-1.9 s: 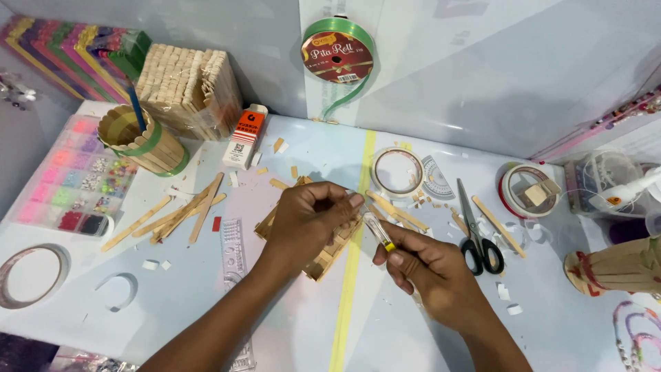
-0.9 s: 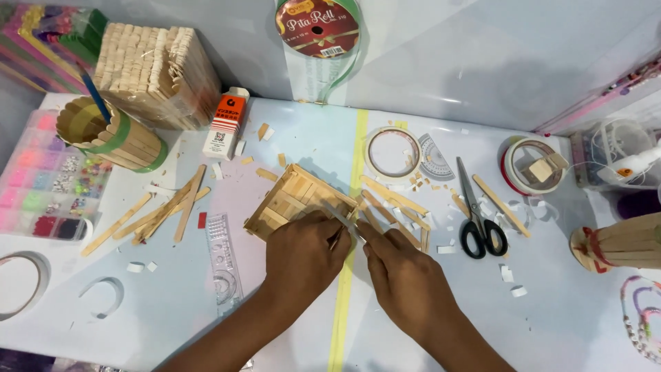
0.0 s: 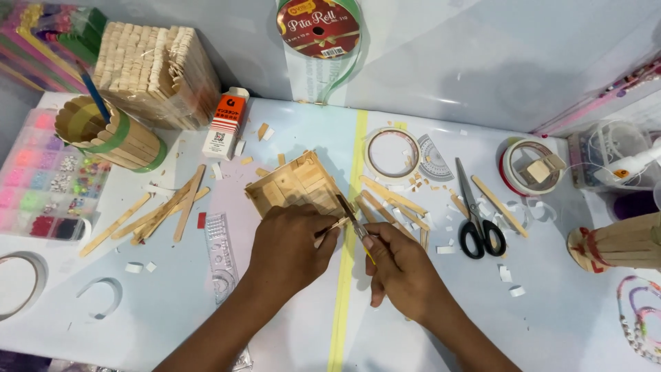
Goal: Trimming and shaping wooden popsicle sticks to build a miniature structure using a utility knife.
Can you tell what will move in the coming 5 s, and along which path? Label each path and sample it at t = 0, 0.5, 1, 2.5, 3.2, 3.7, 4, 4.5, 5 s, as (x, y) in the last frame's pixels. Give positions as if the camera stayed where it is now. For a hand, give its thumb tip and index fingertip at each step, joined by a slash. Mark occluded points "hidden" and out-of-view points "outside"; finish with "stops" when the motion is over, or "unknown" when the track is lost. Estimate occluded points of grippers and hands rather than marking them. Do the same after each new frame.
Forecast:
left hand: (334, 228)/(324, 242) (341, 229)/(337, 236) (341, 228)/(337, 237) (341, 229)/(332, 244) (340, 229)/(334, 242) (339, 228)/(331, 246) (340, 229)/(330, 247) (337, 228)/(335, 243) (341, 232)/(337, 243)
right hand: (370, 241)/(356, 241) (364, 242)/(356, 231) (363, 237)/(356, 234) (358, 237)/(349, 236) (358, 238)/(351, 235) (356, 237)/(349, 234) (357, 239)/(349, 240) (354, 238)/(346, 235) (357, 242)/(350, 239)

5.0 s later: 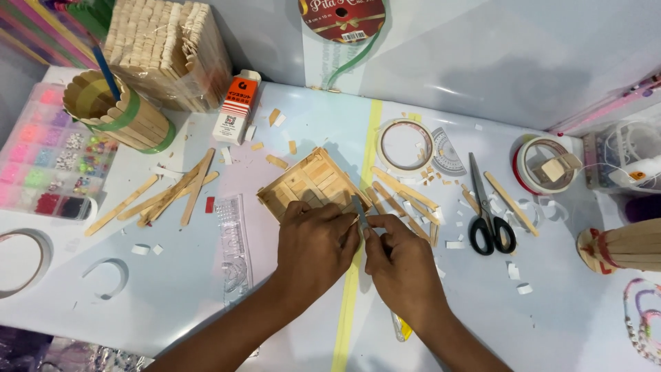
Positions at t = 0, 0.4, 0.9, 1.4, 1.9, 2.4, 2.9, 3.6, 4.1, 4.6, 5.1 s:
yellow and clear utility knife: (370, 242) (368, 241) (371, 241) (370, 244) (369, 242) (369, 241) (370, 242) (370, 241) (375, 241) (371, 240) (393, 246)
right hand: (370, 234)/(361, 230) (368, 234)/(360, 227) (371, 234)/(364, 224) (371, 237)/(362, 232) (369, 235)/(362, 226) (368, 231)/(361, 225) (371, 235)/(362, 226) (370, 229)/(356, 229) (374, 232)/(359, 234) (369, 231)/(355, 228) (389, 224)/(374, 217)

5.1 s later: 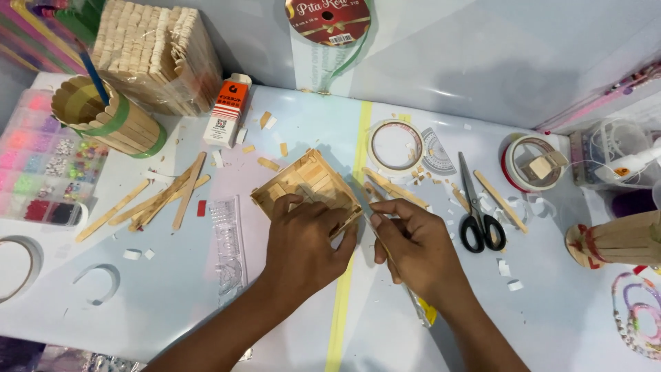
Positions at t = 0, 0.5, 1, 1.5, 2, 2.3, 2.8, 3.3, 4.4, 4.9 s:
yellow and clear utility knife: (384, 244) (383, 250) (374, 246) (403, 235) (402, 217) (390, 229) (383, 239) (391, 237) (412, 213) (428, 204)
left hand: (351, 226)/(346, 221) (361, 213)/(357, 213) (341, 202)/(339, 219) (391, 302)/(375, 305) (379, 273)/(374, 271) (360, 215)/(349, 193) (361, 210)/(351, 225) (296, 164)/(303, 175) (358, 235)/(345, 212) (319, 208)/(329, 208)
right hand: (380, 222)/(365, 216) (376, 222)/(366, 216) (368, 231)/(355, 239) (401, 227)/(376, 201) (400, 230)/(384, 200) (388, 242)/(377, 210) (381, 253)/(371, 220) (390, 254)/(381, 219) (405, 227)/(404, 198) (424, 218)/(425, 177)

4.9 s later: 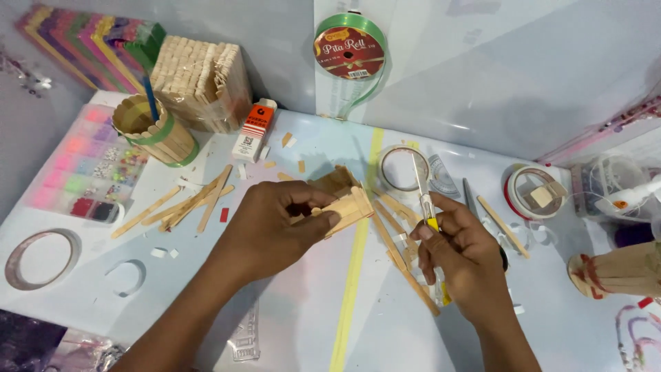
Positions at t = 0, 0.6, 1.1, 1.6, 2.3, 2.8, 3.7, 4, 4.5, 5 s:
yellow and clear utility knife: (431, 221) (427, 224) (384, 252) (369, 265) (372, 264) (370, 262) (369, 259) (371, 261) (365, 258) (375, 265)
square popsicle stick box: (324, 204) (321, 199) (313, 213) stops
left hand: (333, 216)/(341, 217) (336, 231)/(341, 220) (351, 239)/(352, 237) (350, 240)/(343, 254) (351, 239)/(342, 255) (349, 238)/(341, 257) (347, 237)/(343, 253) (348, 235)/(338, 257) (346, 236)/(338, 256) (350, 236)/(345, 249)
right hand: (427, 233)/(429, 196) (422, 234)/(425, 198) (375, 254)/(372, 216) (364, 270)/(362, 254) (365, 267)/(366, 253) (363, 266)/(365, 250) (362, 262)/(364, 248) (367, 268)/(368, 251) (362, 265)/(364, 247) (367, 265)/(369, 249)

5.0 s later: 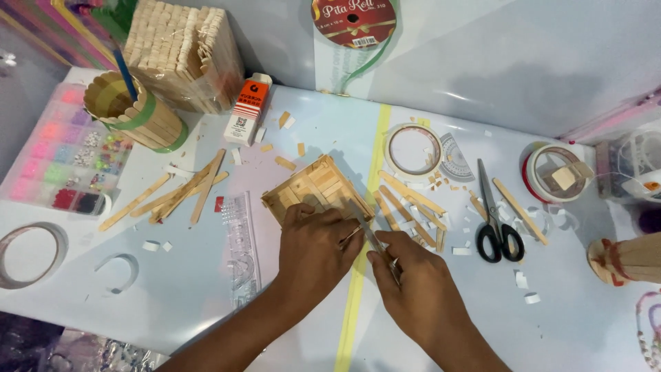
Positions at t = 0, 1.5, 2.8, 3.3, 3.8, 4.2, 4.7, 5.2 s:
yellow and clear utility knife: (383, 257) (377, 255) (374, 252) (372, 249) (373, 251) (372, 249) (374, 255) (371, 248)
left hand: (356, 227)/(351, 242) (347, 228)/(340, 250) (354, 226)/(344, 250) (355, 229)/(346, 249) (354, 227)/(345, 249) stops
right hand: (374, 258)/(376, 240) (375, 267)/(373, 242) (375, 267)/(372, 241) (373, 264)/(368, 236) (375, 266)/(372, 241) (372, 263)/(370, 237) (376, 272)/(373, 244) (372, 265)/(371, 239)

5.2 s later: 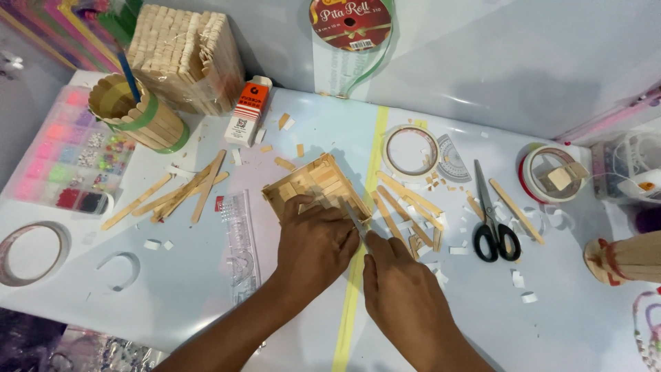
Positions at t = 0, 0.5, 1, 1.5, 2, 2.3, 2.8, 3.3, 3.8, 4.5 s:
yellow and clear utility knife: (369, 247) (369, 249) (370, 251) (368, 247) (368, 245) (370, 249) (371, 245) (371, 246) (406, 231) (445, 225)
square popsicle stick box: (315, 196) (315, 197) (316, 197) (315, 196) (315, 196) (316, 197) (316, 198) (316, 198) (322, 205) (326, 212)
left hand: (351, 225)/(339, 251) (355, 228)/(348, 242) (353, 228)/(345, 248) (353, 228)/(345, 247) (352, 228)/(345, 246) (351, 228)/(345, 247) (356, 229)/(352, 241) (351, 229)/(346, 242) (370, 230)/(364, 186) (348, 208)/(346, 211)
right hand: (369, 263)/(368, 238) (370, 263)/(367, 238) (373, 267)/(371, 242) (369, 263)/(368, 234) (368, 261)/(366, 233) (373, 269)/(372, 239) (372, 259)/(372, 232) (370, 254)/(365, 225) (412, 233)/(399, 220) (456, 227)/(435, 218)

